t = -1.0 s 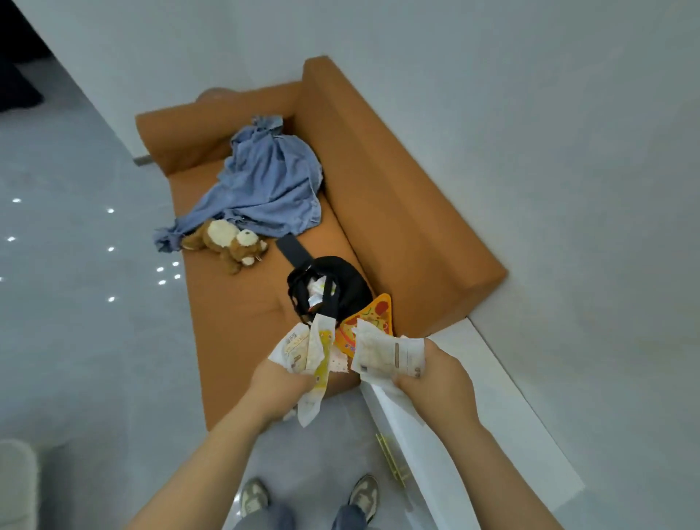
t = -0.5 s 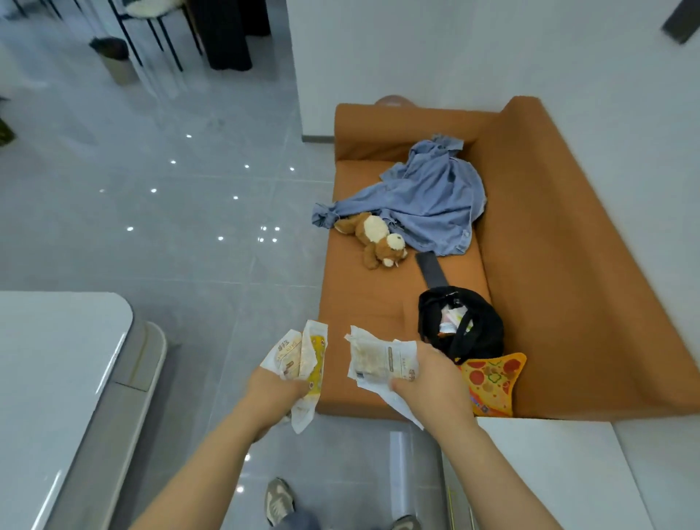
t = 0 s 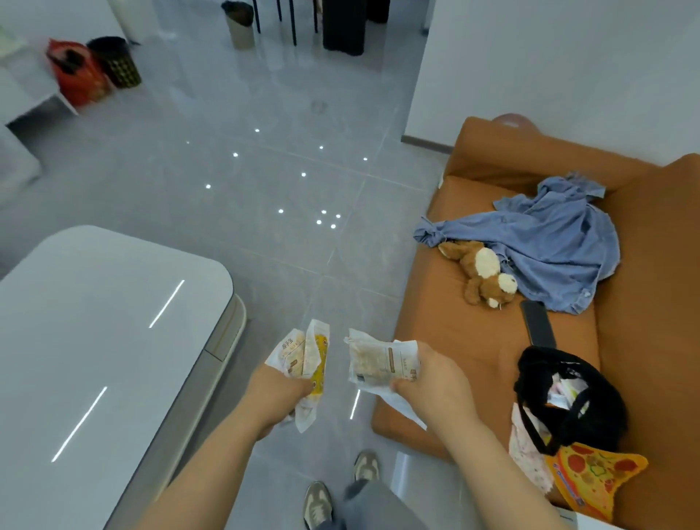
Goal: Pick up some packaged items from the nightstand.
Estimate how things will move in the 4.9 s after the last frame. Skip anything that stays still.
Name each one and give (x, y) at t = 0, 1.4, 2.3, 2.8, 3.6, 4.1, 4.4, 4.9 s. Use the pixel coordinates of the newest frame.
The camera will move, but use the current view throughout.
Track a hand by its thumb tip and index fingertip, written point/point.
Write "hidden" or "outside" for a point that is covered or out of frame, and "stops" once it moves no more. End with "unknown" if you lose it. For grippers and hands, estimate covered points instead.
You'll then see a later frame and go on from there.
bunch of white and yellow snack packets: (303, 365) (179, 163) (128, 109) (57, 101) outside outside outside outside
bunch of white snack packets with brown print: (383, 365) (236, 148) (164, 83) (85, 74) outside outside outside outside
left hand: (312, 387)/(310, 365) (190, 166)/(182, 163) (140, 107)/(130, 113) (68, 97)/(58, 105) outside outside outside outside
right hand: (402, 375)/(393, 339) (250, 146)/(243, 137) (174, 77)/(162, 75) (95, 66)/(81, 67) outside outside outside outside

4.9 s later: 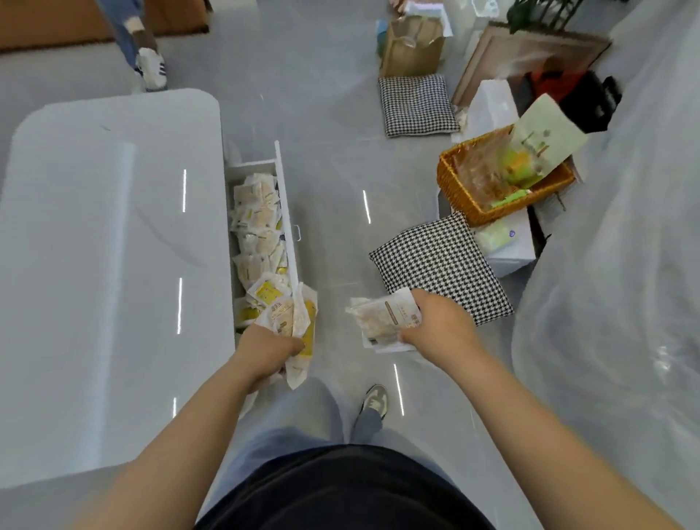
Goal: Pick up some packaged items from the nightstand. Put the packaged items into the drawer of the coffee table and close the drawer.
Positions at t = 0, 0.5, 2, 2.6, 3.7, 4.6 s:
bunch of white and yellow snack packets: (292, 327) (255, 270) (254, 278) (262, 292) (267, 281) (274, 274)
bunch of white snack packets with brown print: (385, 318) (331, 240) (248, 241) (256, 267) (264, 261) (269, 252)
white coffee table drawer: (265, 243) (265, 243) (265, 243) (265, 243) (265, 243) (274, 229)
left hand: (302, 347)/(294, 326) (272, 289)/(260, 280) (269, 277)/(258, 277) (275, 292)/(264, 293) (270, 281)/(256, 295) (252, 281)/(227, 288)
right hand: (403, 331)/(402, 301) (348, 246)/(339, 225) (257, 231)/(244, 237) (262, 261)/(250, 262) (268, 255)/(246, 249) (292, 256)/(273, 260)

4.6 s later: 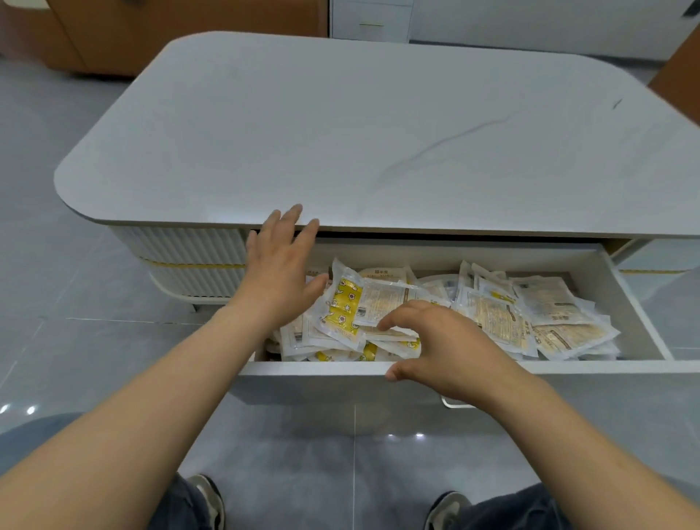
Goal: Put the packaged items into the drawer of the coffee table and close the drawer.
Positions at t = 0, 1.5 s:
white coffee table drawer: (459, 322) (408, 267)
right hand: (379, 368)/(371, 316) (384, 244)/(395, 223)

